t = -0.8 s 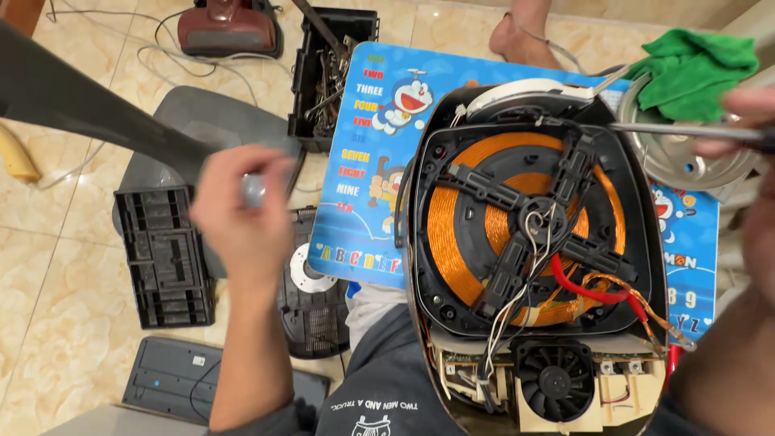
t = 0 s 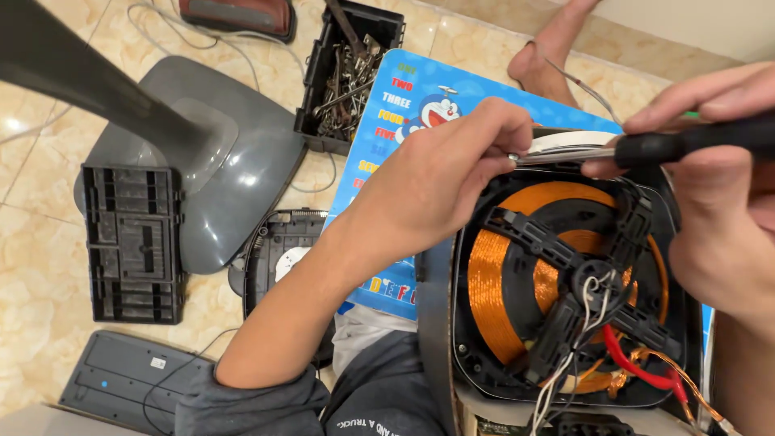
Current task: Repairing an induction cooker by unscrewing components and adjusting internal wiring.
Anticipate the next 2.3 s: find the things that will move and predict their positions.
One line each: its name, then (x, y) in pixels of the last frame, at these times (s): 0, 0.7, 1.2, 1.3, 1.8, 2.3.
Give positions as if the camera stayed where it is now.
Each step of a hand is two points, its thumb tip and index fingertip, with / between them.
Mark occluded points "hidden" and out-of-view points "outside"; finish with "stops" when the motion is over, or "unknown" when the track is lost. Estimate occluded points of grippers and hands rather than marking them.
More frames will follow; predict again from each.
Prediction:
black-handled screwdriver: (666, 147) (662, 156) (669, 149) (667, 152) (649, 161) (609, 169)
left hand: (499, 159)/(516, 147) (490, 169)/(518, 153) (483, 175)/(512, 159) (482, 173)/(515, 157) (479, 192)/(520, 171) (461, 190)/(515, 166)
right hand: (717, 155)/(712, 102) (677, 162)/(705, 102) (675, 165)/(613, 132) (672, 162)/(623, 121) (615, 190)/(723, 119) (581, 193)/(665, 132)

